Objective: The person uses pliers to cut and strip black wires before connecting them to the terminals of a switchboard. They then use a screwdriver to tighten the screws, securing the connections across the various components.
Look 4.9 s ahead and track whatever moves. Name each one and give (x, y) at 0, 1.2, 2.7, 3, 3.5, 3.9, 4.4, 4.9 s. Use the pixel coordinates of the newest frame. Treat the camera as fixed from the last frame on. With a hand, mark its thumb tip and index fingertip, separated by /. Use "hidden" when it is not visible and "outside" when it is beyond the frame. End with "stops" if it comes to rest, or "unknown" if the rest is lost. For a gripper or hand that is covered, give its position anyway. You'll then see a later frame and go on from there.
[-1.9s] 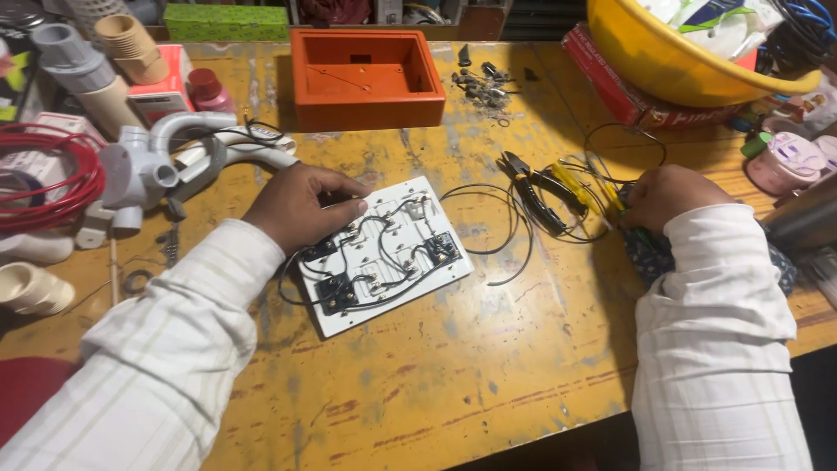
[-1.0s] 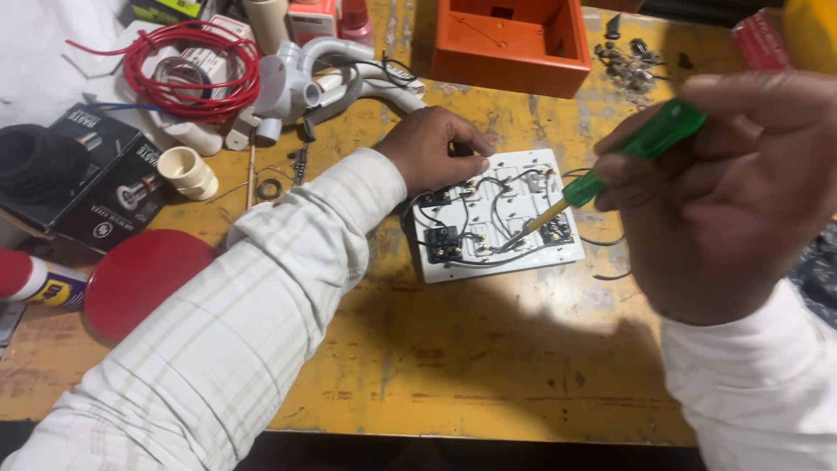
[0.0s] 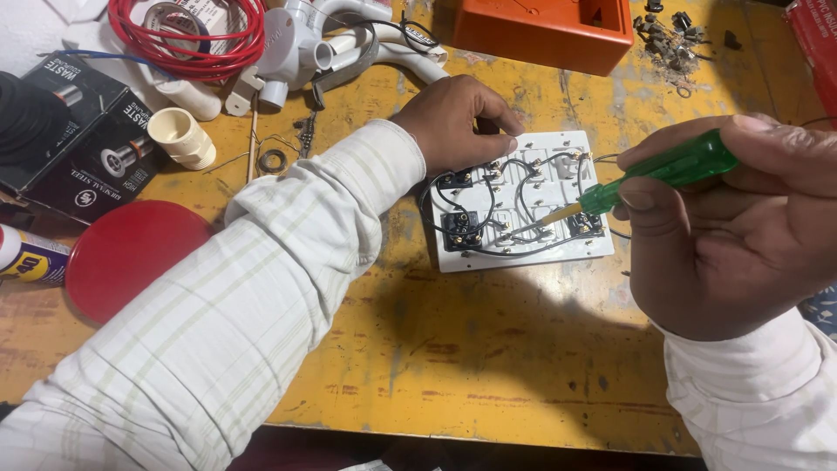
green-handled screwdriver: (615, 194) (597, 201) (677, 140) (656, 153) stops
right hand: (640, 191)/(739, 138) (612, 202)/(697, 150) (706, 140)/(717, 137) (523, 252)/(524, 237) (506, 244)/(518, 234) (514, 240)/(522, 233) (550, 235)/(579, 238) (561, 240)/(567, 234)

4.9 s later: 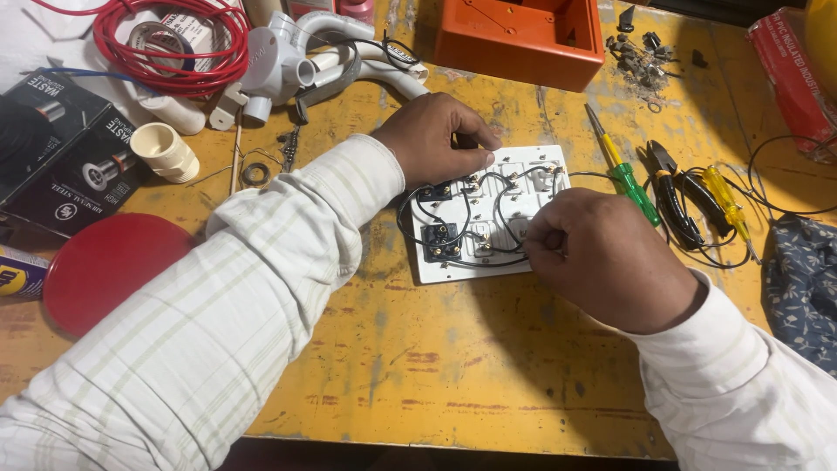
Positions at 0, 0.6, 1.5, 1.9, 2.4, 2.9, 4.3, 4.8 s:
short black wire piece: (398, 51) (398, 51) (398, 51) (398, 51) (398, 51) (406, 11) (537, 160) (543, 164)
left hand: (487, 161)/(492, 149) (486, 163)/(491, 151) (488, 163)/(496, 148) (492, 132)/(490, 130) (330, 23)/(321, 14) (368, 64)/(385, 54) (500, 141)/(495, 135) (494, 123)/(488, 115)
right hand: (535, 251)/(541, 245) (515, 259)/(508, 247) (642, 184)/(649, 182) (635, 182)/(645, 181) (644, 168)/(654, 166) (626, 172)/(636, 169) (611, 180)/(589, 178) (615, 185)/(591, 202)

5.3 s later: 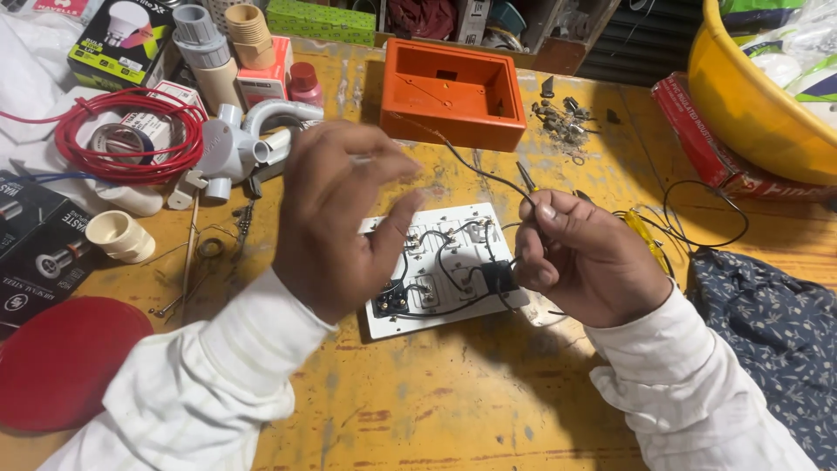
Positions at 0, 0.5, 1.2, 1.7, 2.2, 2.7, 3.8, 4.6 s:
short black wire piece: (501, 181) (502, 171) (515, 212) (517, 162) (500, 154) (495, 141) (343, 232) (380, 191)
left hand: (417, 194)/(407, 171) (475, 296)/(489, 281) (466, 256)/(472, 237) (408, 186)/(413, 168) (380, 167)/(380, 151) (363, 153)/(377, 135) (245, 94)/(254, 103) (267, 99)/(284, 110)
right hand: (550, 206)/(536, 217) (550, 202)/(536, 215) (584, 175)/(576, 187) (631, 158)/(619, 163) (632, 166)/(641, 137) (630, 167)/(619, 155) (440, 307)/(428, 295) (500, 257)/(496, 210)

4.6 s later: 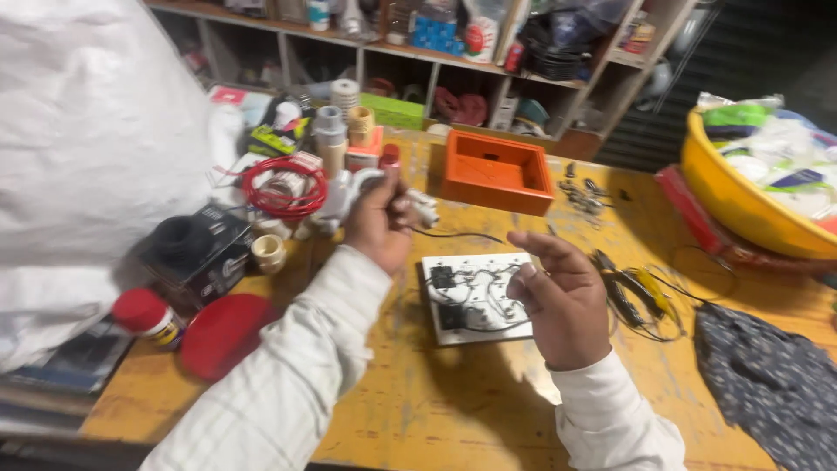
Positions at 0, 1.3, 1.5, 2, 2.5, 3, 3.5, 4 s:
black-handled cutting pliers: (619, 287) (671, 220) (727, 217) (512, 215) (465, 223) (468, 226) stops
short black wire piece: (451, 234) (417, 227) (435, 218) (394, 180) (429, 200) (434, 204) stops
left hand: (384, 172)/(394, 180) (393, 172)/(403, 163) (382, 162)/(395, 152) (407, 175)/(413, 163) (444, 196)/(444, 190) (449, 203)/(450, 196) stops
right hand: (537, 274)/(534, 245) (692, 208)/(687, 198) (733, 207)/(719, 197) (509, 237)/(498, 224) (462, 241)/(462, 214) (466, 247)/(463, 225) (466, 245)/(463, 237) (465, 247)/(462, 248)

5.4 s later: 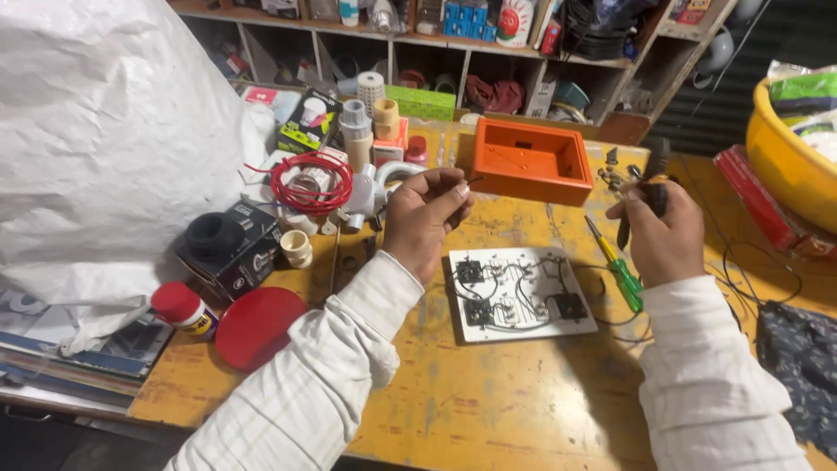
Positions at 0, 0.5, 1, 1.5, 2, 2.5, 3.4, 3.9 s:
black-handled cutting pliers: (653, 186) (593, 188) (531, 212) (513, 224) (510, 222) (510, 223) (506, 224) (569, 201)
short black wire piece: (467, 184) (470, 207) (479, 196) (486, 195) (484, 198) (484, 200) (473, 203) (454, 194)
left hand: (461, 186)/(460, 173) (470, 193)/(469, 178) (476, 202)/(463, 193) (482, 202)/(467, 197) (483, 207)/(469, 198) (484, 204)/(471, 199) (503, 225)/(456, 223) (484, 200)/(436, 213)
right hand: (631, 188)/(628, 187) (577, 206)/(573, 195) (528, 233)/(522, 212) (513, 245)/(508, 226) (511, 246)/(508, 226) (507, 239)/(509, 230) (506, 248)/(500, 243) (564, 206)/(548, 211)

